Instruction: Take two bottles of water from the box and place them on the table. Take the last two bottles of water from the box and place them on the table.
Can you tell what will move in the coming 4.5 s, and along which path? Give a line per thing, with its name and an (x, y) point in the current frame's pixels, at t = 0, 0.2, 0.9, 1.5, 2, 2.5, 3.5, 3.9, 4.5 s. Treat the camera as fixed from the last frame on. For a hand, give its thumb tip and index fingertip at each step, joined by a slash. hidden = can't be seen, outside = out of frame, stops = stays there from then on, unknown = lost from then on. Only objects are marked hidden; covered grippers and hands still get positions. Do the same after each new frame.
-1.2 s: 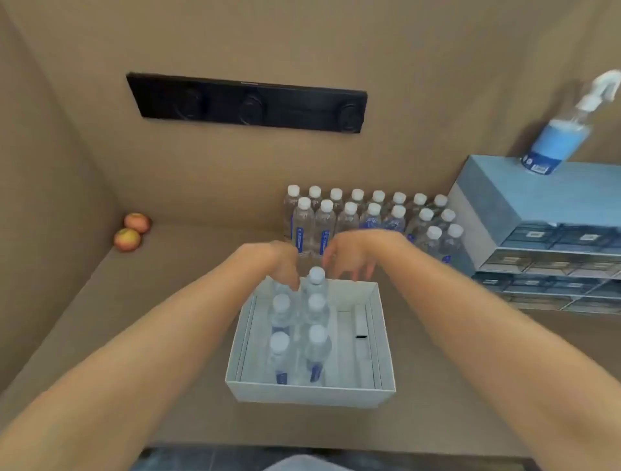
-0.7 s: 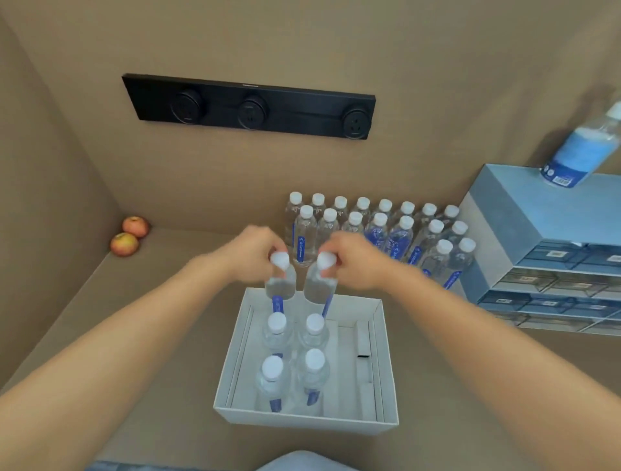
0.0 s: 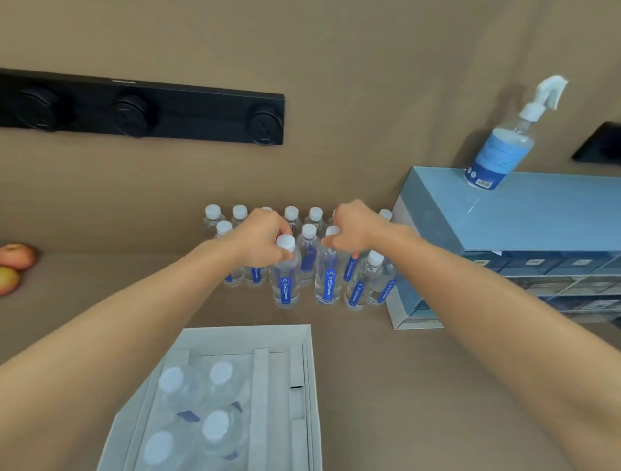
clear water bottle with white cap and blue label: (285, 273) (302, 275) (309, 275) (301, 281) stops
clear water bottle with white cap and blue label: (329, 269) (336, 270) (335, 276) (326, 284) stops
clear water bottle with white cap and blue label: (180, 393) (180, 393) (180, 393) (180, 393) (186, 388) (237, 283) (256, 280) (249, 284) (249, 284)
clear water bottle with white cap and blue label: (226, 387) (226, 387) (226, 387) (226, 387) (232, 360) (273, 266) (281, 276) (274, 282) (274, 282)
clear water bottle with white cap and blue label: (167, 451) (167, 451) (167, 451) (167, 451) (167, 451) (167, 451) (167, 451) (167, 451) (174, 465)
clear water bottle with white cap and blue label: (223, 436) (223, 436) (223, 436) (223, 436) (223, 436) (223, 436) (223, 436) (223, 436) (228, 420)
left hand: (290, 256)/(284, 251) (303, 260)/(299, 258) (312, 264)/(312, 256) (227, 329)/(231, 321) (190, 373)/(185, 361) (248, 251)/(238, 248) (258, 267)/(257, 252) (218, 345)/(220, 332) (156, 462)/(171, 440)
right hand: (324, 239)/(346, 243) (334, 246)/(357, 251) (331, 262)/(350, 258) (235, 366)/(234, 343) (225, 343)/(248, 332) (268, 240)/(285, 238) (287, 261)/(288, 257) (239, 367)/(229, 343) (221, 408)/(222, 392)

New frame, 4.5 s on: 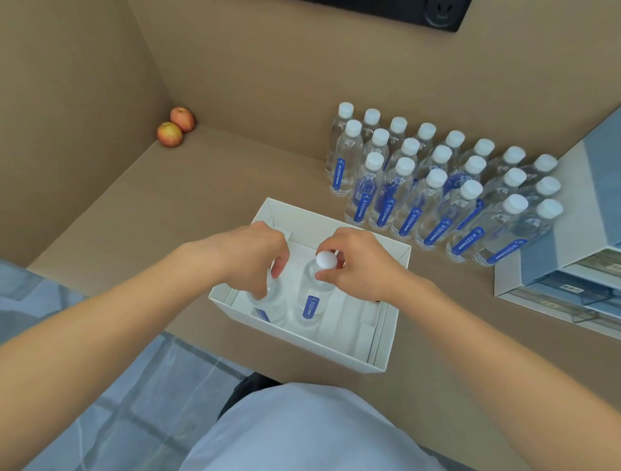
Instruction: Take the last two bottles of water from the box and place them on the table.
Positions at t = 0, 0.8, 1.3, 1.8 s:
clear water bottle with white cap and blue label: (269, 299) (313, 164) (313, 175) (313, 174)
clear water bottle with white cap and blue label: (315, 289) (341, 162) (337, 177) (338, 175)
left hand: (260, 288)/(275, 277) (321, 146)/(322, 139) (317, 155)/(324, 150) (314, 153)/(323, 133)
right hand: (316, 274)/(319, 263) (346, 140)/(351, 139) (343, 161)/(344, 157) (356, 154)/(350, 145)

